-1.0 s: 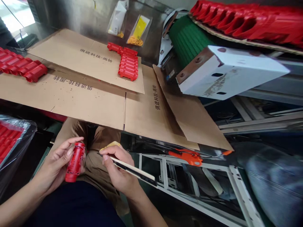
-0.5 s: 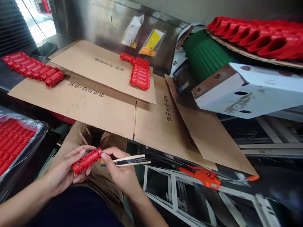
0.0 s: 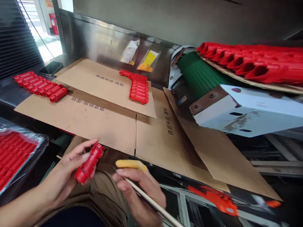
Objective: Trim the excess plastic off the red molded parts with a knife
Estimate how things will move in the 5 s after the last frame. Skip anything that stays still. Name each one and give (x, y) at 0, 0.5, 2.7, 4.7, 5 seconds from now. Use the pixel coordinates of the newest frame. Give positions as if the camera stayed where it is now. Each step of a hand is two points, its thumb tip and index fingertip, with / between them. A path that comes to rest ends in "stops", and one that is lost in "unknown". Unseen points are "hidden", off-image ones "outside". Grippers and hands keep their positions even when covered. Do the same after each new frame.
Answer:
red molded plastic tube: (89, 163) (91, 174) (59, 84) (64, 96) (64, 96)
red molded plastic tube: (127, 74) (127, 74) (127, 74) hidden (101, 173)
cream and black trimming knife: (148, 199) (121, 219) hidden hidden hidden
left hand: (92, 158)/(98, 145) (94, 164)/(102, 162) (74, 95)/(68, 87) unknown
right hand: (120, 183)/(118, 175) (89, 198)/(85, 187) unknown

